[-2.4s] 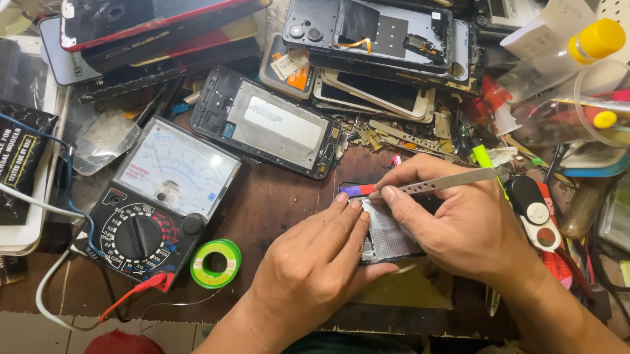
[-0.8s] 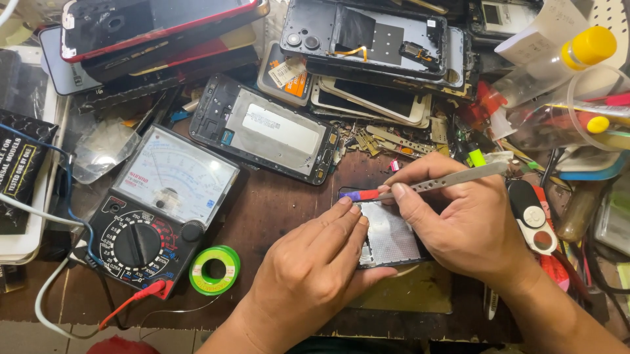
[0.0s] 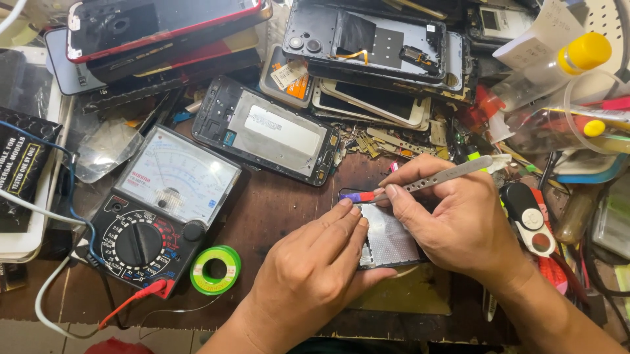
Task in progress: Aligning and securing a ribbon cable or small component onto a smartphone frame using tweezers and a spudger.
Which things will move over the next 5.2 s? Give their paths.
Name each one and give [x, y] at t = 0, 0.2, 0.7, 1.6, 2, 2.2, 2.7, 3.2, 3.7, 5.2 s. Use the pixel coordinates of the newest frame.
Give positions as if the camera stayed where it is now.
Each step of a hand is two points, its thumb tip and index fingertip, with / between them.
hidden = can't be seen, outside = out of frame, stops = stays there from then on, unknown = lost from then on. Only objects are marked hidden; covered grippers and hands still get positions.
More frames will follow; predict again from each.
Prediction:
metal tweezers with holes: [435, 179] [440, 178] [444, 169] [452, 167] [446, 177] [440, 177] [442, 176] [454, 170] [464, 167] [466, 174]
right hand: [391, 190]/[387, 201] [396, 189]/[388, 202] [406, 180]/[391, 189] [412, 179]/[401, 190] [401, 186]/[394, 189] [397, 188]/[391, 187] [400, 184]/[387, 192] [412, 181]/[396, 191] [425, 178]/[416, 180] [421, 183]/[416, 180]

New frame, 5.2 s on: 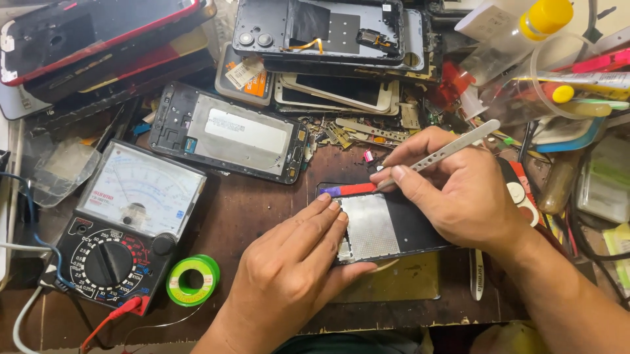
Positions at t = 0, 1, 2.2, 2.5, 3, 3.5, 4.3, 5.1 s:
metal tweezers with holes: [438, 154] [432, 150] [432, 148] [436, 148] [435, 155] [432, 162] [446, 154] [444, 168]
right hand: [393, 168]/[389, 166] [394, 167]/[377, 180] [394, 166]/[377, 180] [400, 166]/[380, 177] [392, 170]/[386, 169] [392, 174]/[383, 179] [400, 167]/[397, 162] [397, 177]/[389, 178]

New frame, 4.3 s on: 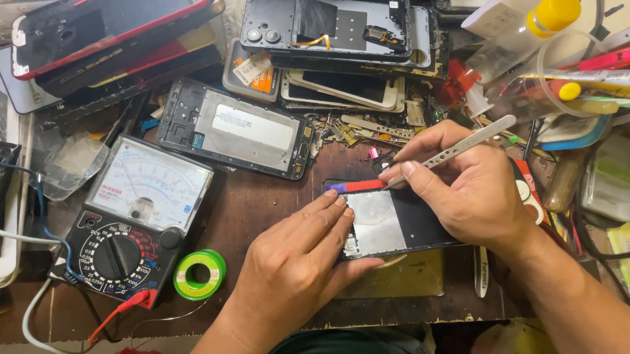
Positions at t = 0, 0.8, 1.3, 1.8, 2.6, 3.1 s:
metal tweezers with holes: [451, 151] [448, 165] [477, 148] [494, 179] [478, 203] [511, 178]
right hand: [404, 165]/[401, 160] [401, 175]/[393, 175] [427, 162]/[425, 155] [438, 168]/[422, 160] [431, 180]/[447, 165] [477, 167]/[475, 145]

